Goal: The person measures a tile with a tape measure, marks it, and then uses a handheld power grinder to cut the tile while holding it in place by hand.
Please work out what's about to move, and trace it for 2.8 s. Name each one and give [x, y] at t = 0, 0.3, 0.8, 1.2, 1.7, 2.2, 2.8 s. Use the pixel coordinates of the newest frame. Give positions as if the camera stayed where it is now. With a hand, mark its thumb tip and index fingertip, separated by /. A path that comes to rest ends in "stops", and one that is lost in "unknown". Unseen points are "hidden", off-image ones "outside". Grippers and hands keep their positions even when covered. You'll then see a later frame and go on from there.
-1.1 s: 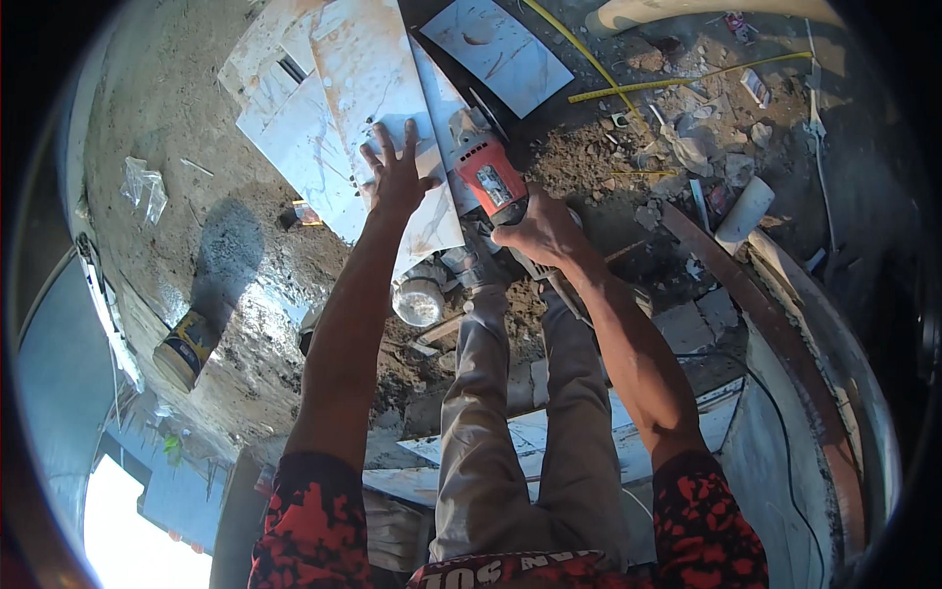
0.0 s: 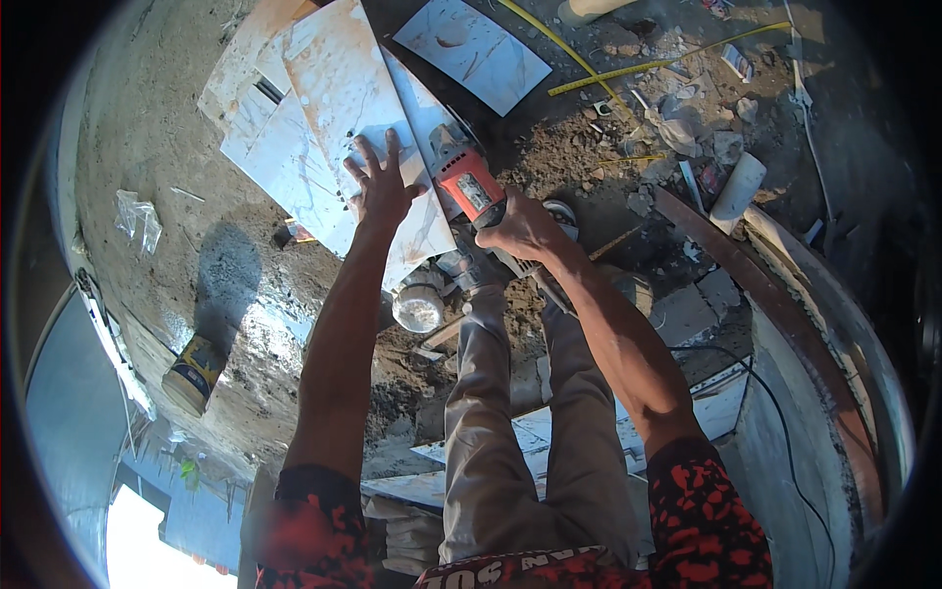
red angle grinder: [469, 184] [485, 185] [608, 172] [591, 150] [588, 134] stops
right hand: [487, 238]/[495, 205] [501, 240]/[512, 215] [618, 215]/[632, 188] [607, 182]/[618, 150] [614, 160]/[612, 127] [483, 234]/[495, 211] [440, 241]/[453, 225]

